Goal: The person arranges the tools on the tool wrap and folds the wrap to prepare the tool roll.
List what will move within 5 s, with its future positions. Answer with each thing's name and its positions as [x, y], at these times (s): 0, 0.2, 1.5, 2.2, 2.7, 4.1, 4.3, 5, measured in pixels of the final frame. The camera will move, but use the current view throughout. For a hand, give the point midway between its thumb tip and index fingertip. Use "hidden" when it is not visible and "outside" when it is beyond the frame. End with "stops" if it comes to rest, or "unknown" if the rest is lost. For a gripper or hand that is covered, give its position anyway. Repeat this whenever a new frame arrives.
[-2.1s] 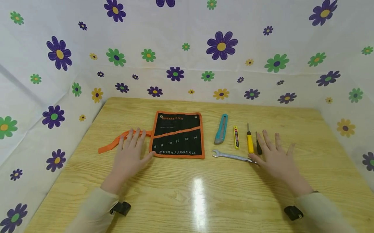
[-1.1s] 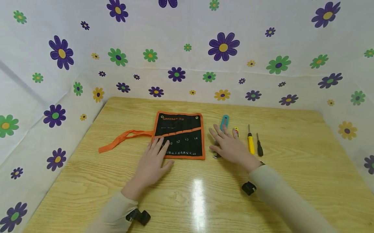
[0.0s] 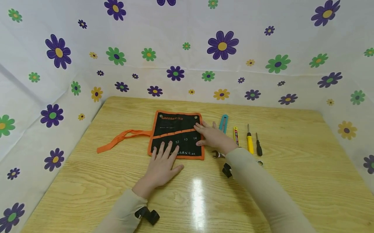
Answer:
right hand: [195, 134] [195, 135] [195, 146] [190, 157] [185, 161] [182, 165] [189, 154] [218, 129]

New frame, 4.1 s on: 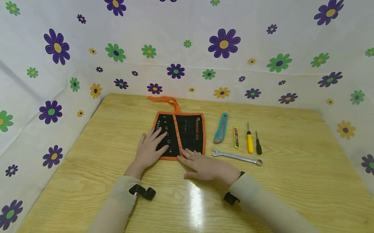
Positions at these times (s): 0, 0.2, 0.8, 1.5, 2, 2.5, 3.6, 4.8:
teal utility knife: [221, 128] [221, 128] [221, 128] [219, 127] [221, 130] [210, 135] [201, 149] [190, 152]
right hand: [182, 164] [189, 153] [218, 128] [220, 132] [223, 136] [216, 143] [211, 149] [198, 152]

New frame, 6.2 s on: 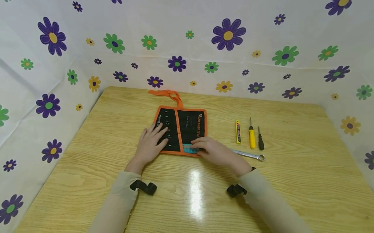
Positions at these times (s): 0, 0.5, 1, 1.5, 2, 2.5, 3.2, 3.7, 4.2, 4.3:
silver combination wrench: [241, 153] [241, 153] [241, 153] [241, 153] [239, 152] [239, 152] [238, 153] [235, 149] [232, 145] [230, 143]
right hand: [195, 149] [221, 148] [246, 152] [257, 154] [256, 156] [256, 158] [257, 155] [254, 150] [253, 140] [250, 138]

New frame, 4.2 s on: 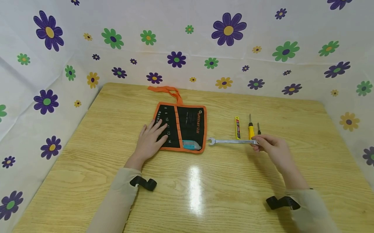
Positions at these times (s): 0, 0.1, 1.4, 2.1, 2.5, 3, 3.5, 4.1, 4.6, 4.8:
silver combination wrench: [233, 141] [231, 139] [205, 133] [201, 133] [199, 134] [193, 134] [193, 134] [193, 134] [191, 134] [189, 133]
right hand: [252, 137] [250, 135] [223, 128] [218, 130] [216, 131] [209, 132] [209, 132] [210, 134] [203, 135] [201, 134]

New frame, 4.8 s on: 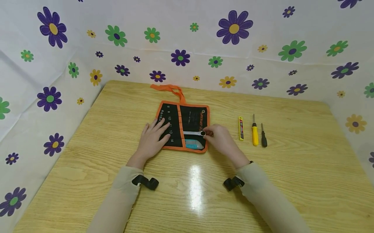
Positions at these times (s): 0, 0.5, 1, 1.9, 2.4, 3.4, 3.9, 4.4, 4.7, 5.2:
yellow-handled screwdriver: [255, 131] [255, 131] [255, 131] [255, 131] [255, 131] [255, 131] [255, 130] [255, 127] [249, 122] [227, 124]
right hand: [204, 134] [200, 134] [206, 135] [233, 134] [250, 132] [253, 134] [254, 134] [256, 132] [251, 128] [230, 127]

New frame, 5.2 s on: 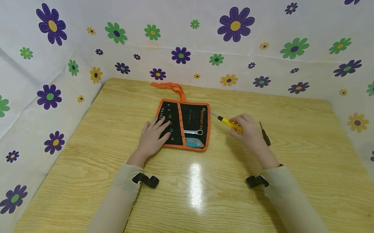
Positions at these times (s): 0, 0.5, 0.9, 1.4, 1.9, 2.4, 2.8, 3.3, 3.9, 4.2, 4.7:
yellow-handled screwdriver: [227, 122] [206, 123] [201, 124] [195, 123] [192, 124] stops
right hand: [231, 125] [213, 126] [207, 125] [201, 124] [197, 123] [195, 123] [195, 124] [193, 124] [191, 124] [191, 123] [200, 123]

